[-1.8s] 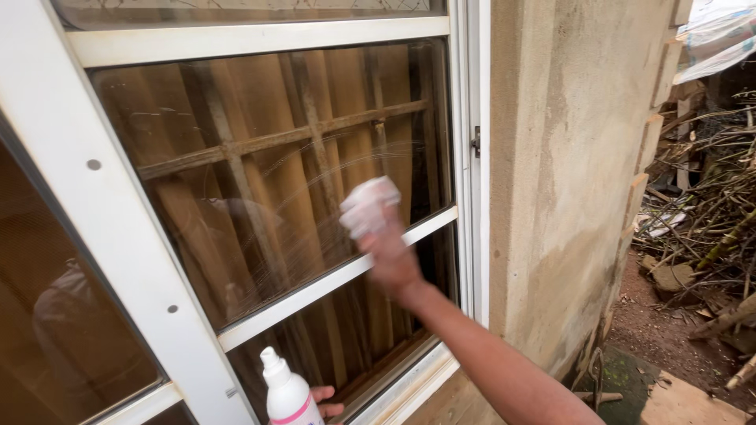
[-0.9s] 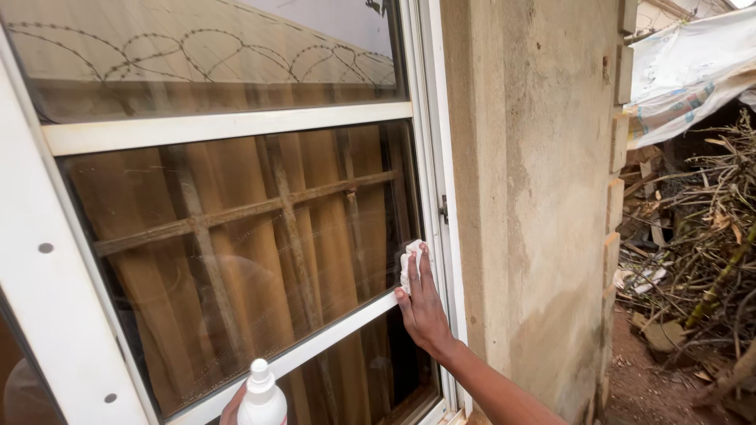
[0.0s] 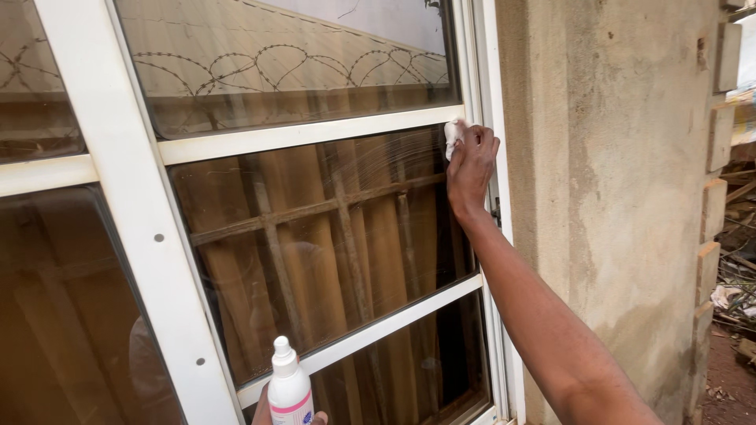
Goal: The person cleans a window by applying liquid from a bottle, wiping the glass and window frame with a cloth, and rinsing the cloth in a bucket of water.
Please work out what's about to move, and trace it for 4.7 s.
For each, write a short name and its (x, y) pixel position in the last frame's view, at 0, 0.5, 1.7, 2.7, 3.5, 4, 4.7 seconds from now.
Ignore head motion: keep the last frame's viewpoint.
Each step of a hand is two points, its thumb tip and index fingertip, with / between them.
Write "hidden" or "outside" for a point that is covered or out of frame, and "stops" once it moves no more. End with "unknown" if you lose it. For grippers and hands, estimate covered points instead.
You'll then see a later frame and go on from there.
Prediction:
white spray bottle with pink label: (289, 394) (291, 414) outside outside (287, 418) (307, 421) outside
white cloth: (454, 138) (186, 167) (262, 233) (341, 317) (416, 192) (448, 262) outside
left hand: (313, 396)/(295, 370) outside/(284, 378) outside outside/(244, 387) outside/(270, 392) outside/(289, 384) outside
right hand: (456, 142)/(449, 122) (214, 218)/(169, 180) (300, 250)/(254, 239) (362, 315)/(333, 298) (439, 223)/(409, 197) (464, 281)/(449, 250) outside

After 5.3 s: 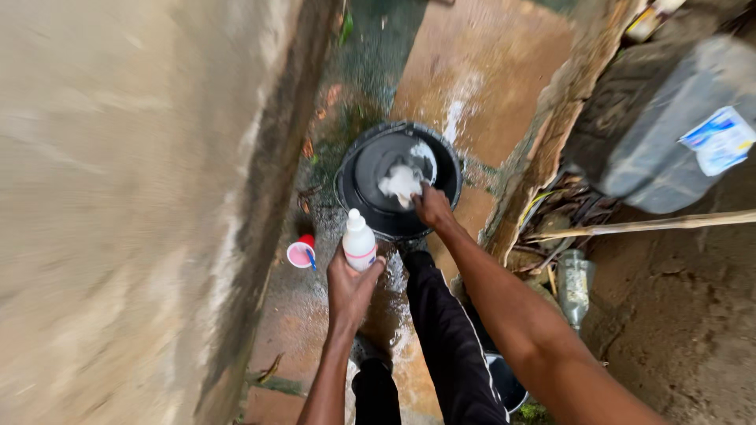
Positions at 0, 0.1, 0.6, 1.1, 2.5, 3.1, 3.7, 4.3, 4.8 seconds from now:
white spray bottle with pink label: (359, 244) (362, 236) (365, 231) (362, 225) (363, 230) (365, 247) (344, 276) outside hidden
white cloth: (402, 183) (398, 181) hidden hidden (375, 195) (393, 194) (380, 219) outside hidden
left hand: (382, 259)/(370, 238) (381, 250)/(372, 232) (380, 241)/(372, 226) (379, 236)/(370, 220) (383, 240)/(372, 226) (392, 258)/(378, 230) (374, 291)/(359, 265) outside unknown
right hand: (413, 195)/(418, 184) (407, 198)/(407, 181) (398, 184)/(402, 184) (382, 187)/(388, 179) (379, 190)/(377, 179) (382, 170)/(373, 178) (388, 195)/(383, 197) outside outside

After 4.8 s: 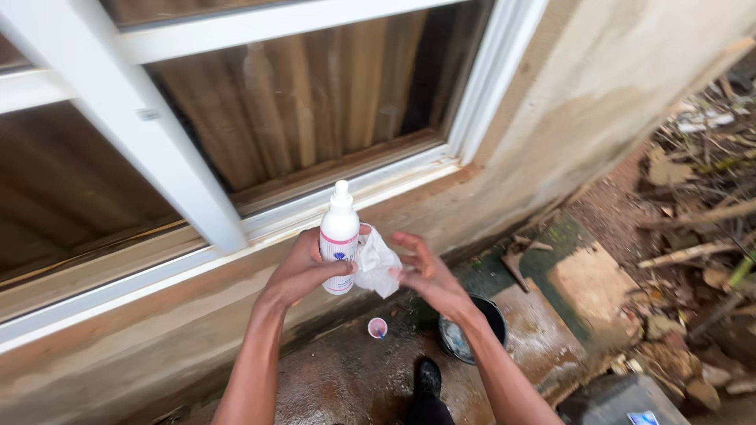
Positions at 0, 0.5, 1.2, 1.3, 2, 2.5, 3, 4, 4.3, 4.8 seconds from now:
white spray bottle with pink label: (339, 240) (214, 264) (362, 218) (348, 190) (186, 121) (135, 166) (94, 111) (246, 81) (249, 95) (225, 145)
white cloth: (377, 263) (315, 272) (394, 254) (408, 253) outside outside outside outside outside outside
left hand: (352, 270)/(366, 232) (247, 296)/(252, 240) (366, 266)/(395, 223) (354, 238)/(383, 195) (241, 136)/(189, 82) (200, 178)/(131, 114) (163, 141)/(21, 22) (284, 105)/(242, 33) (288, 114)/(242, 48) (269, 162)/(207, 82)
right hand: (400, 272)/(400, 242) (360, 266)/(346, 239) (412, 253)/(390, 237) (415, 231)/(395, 224) outside (209, 13)/outside outside outside outside outside

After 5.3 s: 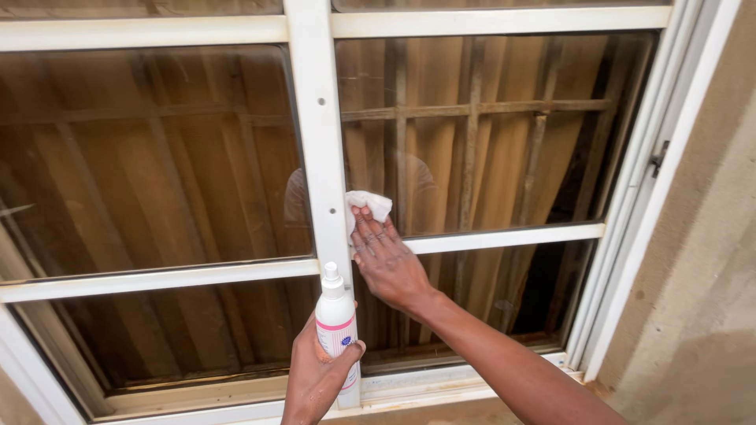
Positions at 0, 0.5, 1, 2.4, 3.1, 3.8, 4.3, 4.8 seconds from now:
white spray bottle with pink label: (337, 323) (342, 293) (379, 279) (392, 303) (300, 377) (304, 410) outside (366, 405)
white cloth: (367, 208) (354, 44) (637, 20) (521, 220) (357, 323) outside outside outside
left hand: (360, 345)/(350, 303) (367, 317)/(354, 277) (403, 296)/(388, 258) (416, 321)/(402, 288) (325, 399)/(322, 344) outside/(337, 407) outside outside/(393, 410)
right hand: (356, 254)/(355, 224) (341, 109)/(344, 55) (564, 69)/(618, 22) (494, 248)/(505, 218) (375, 316)/(359, 303) outside/(355, 420) outside/(378, 395) (414, 413)/(402, 398)

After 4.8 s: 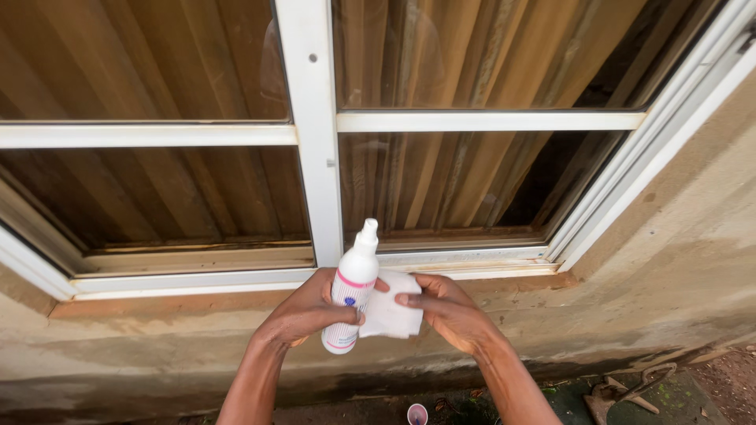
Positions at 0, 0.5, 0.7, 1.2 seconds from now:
white spray bottle with pink label: (353, 287) (359, 204) (373, 213) (388, 198)
white cloth: (391, 306) (691, 105) (694, 87) (650, 90)
left hand: (360, 321)/(379, 292) (384, 229)/(377, 161) (396, 236)/(386, 176) (416, 220)/(394, 150)
right hand: (401, 296)/(389, 280) (663, 123)/(712, 99) (645, 121)/(664, 91) (633, 114)/(628, 101)

